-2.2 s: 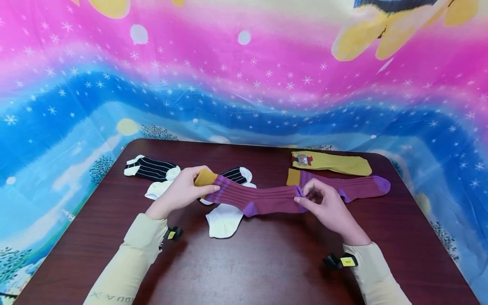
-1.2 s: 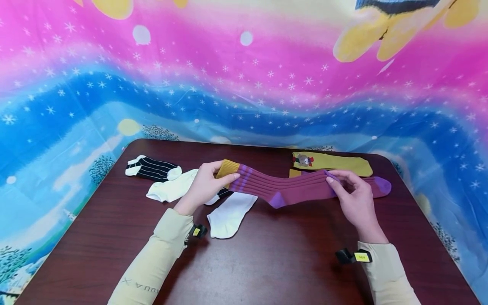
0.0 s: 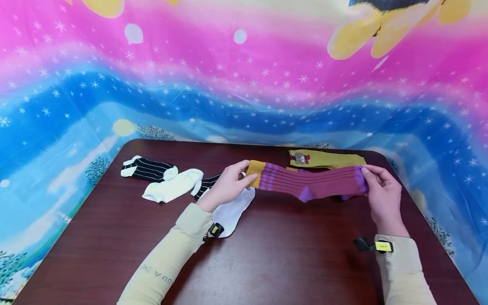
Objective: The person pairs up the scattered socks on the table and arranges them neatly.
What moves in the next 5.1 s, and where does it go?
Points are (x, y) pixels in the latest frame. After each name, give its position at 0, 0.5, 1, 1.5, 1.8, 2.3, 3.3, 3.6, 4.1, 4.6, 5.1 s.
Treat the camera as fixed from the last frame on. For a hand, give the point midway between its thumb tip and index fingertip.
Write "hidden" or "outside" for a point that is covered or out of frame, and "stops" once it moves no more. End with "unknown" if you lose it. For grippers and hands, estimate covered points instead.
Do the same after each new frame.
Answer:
purple ribbed sock with mustard cuff: (309, 183) (320, 181) (326, 180) (339, 182) (345, 177) (353, 176) (342, 184) (341, 184) stops
left hand: (260, 173) (273, 172) (279, 169) (285, 169) (292, 168) (300, 168) (295, 175) (294, 174) (290, 175) stops
right hand: (366, 167) (381, 167) (383, 171) (395, 164) (404, 156) (411, 153) (387, 170) (387, 168) (383, 174) (385, 183) (379, 179)

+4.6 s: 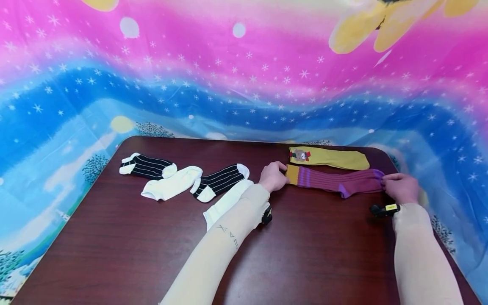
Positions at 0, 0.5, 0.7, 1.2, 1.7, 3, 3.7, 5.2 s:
left hand: (291, 175) (291, 174) (290, 173) (288, 171) (286, 157) unknown
right hand: (386, 181) (380, 176) (378, 174) (379, 173) (383, 164) (343, 154) (322, 158) (284, 172)

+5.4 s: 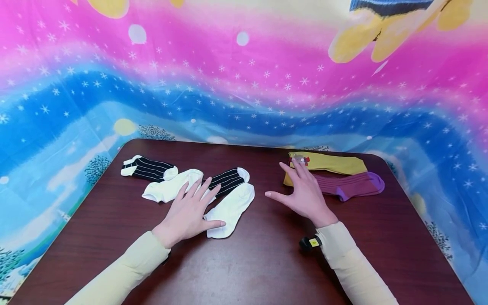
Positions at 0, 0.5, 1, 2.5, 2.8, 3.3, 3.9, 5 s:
white ankle sock: (230, 209) (230, 209) (230, 209) (230, 212) (230, 212) (231, 211) (238, 207) (255, 200)
left hand: (223, 205) (219, 214) (215, 218) (216, 226) (216, 228) (217, 227) (218, 220) (235, 208)
right hand: (276, 178) (264, 183) (257, 187) (251, 196) (251, 197) (251, 194) (261, 189) (282, 188)

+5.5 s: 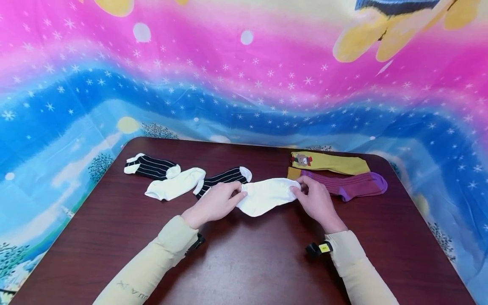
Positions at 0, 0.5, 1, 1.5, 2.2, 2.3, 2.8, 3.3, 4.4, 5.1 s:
white ankle sock: (267, 196) (280, 193) (295, 195) (311, 197) (330, 199) (331, 200) (340, 208) (344, 213) stops
left hand: (245, 198) (258, 194) (273, 194) (288, 199) (303, 199) (304, 200) (311, 208) stops
right hand: (295, 187) (312, 186) (327, 187) (344, 189) (365, 191) (367, 192) (373, 202) (378, 209) stops

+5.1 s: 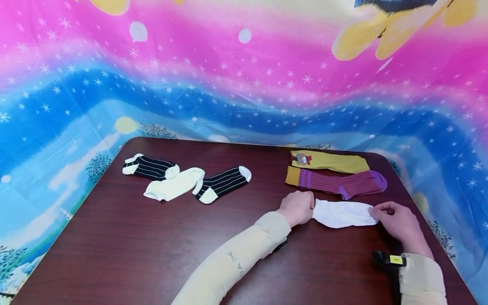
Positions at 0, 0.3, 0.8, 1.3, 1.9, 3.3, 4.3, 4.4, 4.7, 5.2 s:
left hand: (313, 210) (317, 208) (312, 197) (298, 186) (290, 173) (247, 161) (211, 161) (208, 161) (198, 162) unknown
right hand: (377, 210) (378, 207) (374, 199) (365, 190) (349, 177) (298, 169) (271, 166) (267, 165) (256, 164) (238, 157)

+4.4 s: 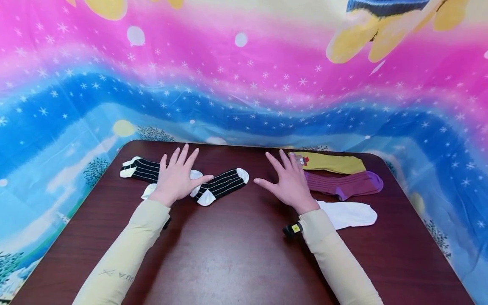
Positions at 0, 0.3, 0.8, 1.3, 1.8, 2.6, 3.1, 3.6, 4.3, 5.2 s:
white ankle sock: (149, 191) (149, 191) (149, 191) (149, 191) (149, 191) (173, 190) (173, 191) (172, 183) (179, 176) (199, 172)
right hand: (264, 167) (253, 165) (236, 158) (217, 151) (199, 158) (195, 185) (197, 185) (196, 180) (203, 173) (221, 167)

